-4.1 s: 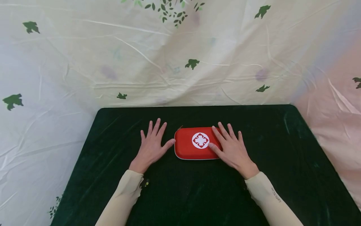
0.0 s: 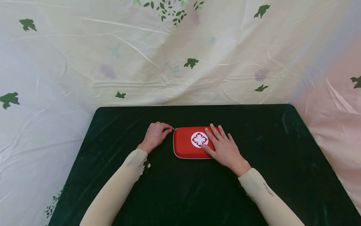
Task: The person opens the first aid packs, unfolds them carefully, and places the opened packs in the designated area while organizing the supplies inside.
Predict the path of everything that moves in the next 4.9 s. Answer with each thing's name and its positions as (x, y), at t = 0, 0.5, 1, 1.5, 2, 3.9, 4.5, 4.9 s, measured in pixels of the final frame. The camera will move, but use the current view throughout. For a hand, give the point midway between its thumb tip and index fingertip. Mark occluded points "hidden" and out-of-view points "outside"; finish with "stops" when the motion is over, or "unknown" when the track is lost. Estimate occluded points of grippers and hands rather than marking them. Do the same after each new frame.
left hand: (173, 129) (171, 131) (170, 133) (169, 135) (168, 137) (168, 143) stops

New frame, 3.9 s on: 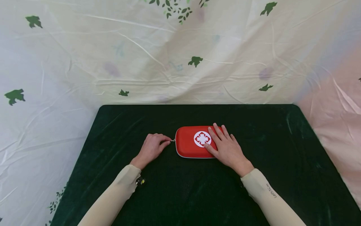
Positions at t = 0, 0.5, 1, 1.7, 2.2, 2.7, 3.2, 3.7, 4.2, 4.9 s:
left hand: (171, 142) (171, 143) (171, 144) (171, 144) (171, 146) (172, 148) (172, 150) (172, 153) (172, 154) (173, 156)

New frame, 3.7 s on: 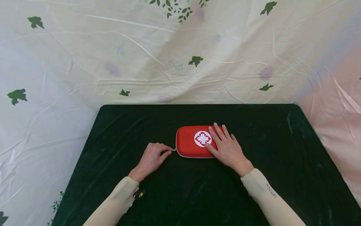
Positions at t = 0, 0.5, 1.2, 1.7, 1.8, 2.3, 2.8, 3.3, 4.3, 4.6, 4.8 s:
left hand: (173, 152) (173, 154) (174, 156) (174, 157) (175, 157) (176, 158) (180, 160) (184, 162) (190, 164) (190, 162) (188, 158)

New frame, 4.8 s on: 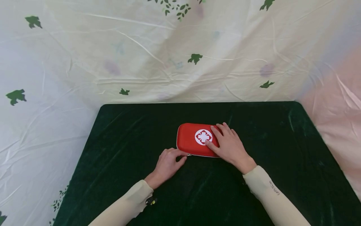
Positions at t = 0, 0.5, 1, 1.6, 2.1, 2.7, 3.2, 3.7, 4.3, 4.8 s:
left hand: (188, 157) (181, 143) (183, 136) (185, 134) (184, 135) (183, 135) (182, 137) (182, 140) (182, 142) (182, 145)
right hand: (210, 135) (216, 139) (218, 154) (216, 152) (208, 141) (205, 138) unknown

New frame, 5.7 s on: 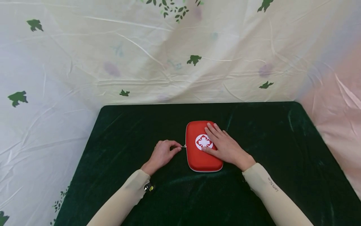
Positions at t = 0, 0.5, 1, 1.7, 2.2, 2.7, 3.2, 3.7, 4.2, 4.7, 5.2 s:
left hand: (182, 148) (182, 150) (182, 152) (182, 156) (182, 158) (183, 160) (183, 162) (184, 165) (183, 164) (181, 160) (178, 151)

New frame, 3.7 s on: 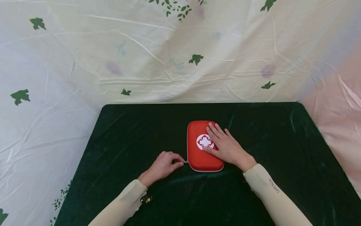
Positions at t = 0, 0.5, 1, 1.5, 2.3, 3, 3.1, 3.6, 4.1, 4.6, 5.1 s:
left hand: (185, 164) (184, 163) (182, 160) (179, 151) (181, 137) (183, 133) (183, 133) (182, 134) (180, 135) (178, 137) (177, 140)

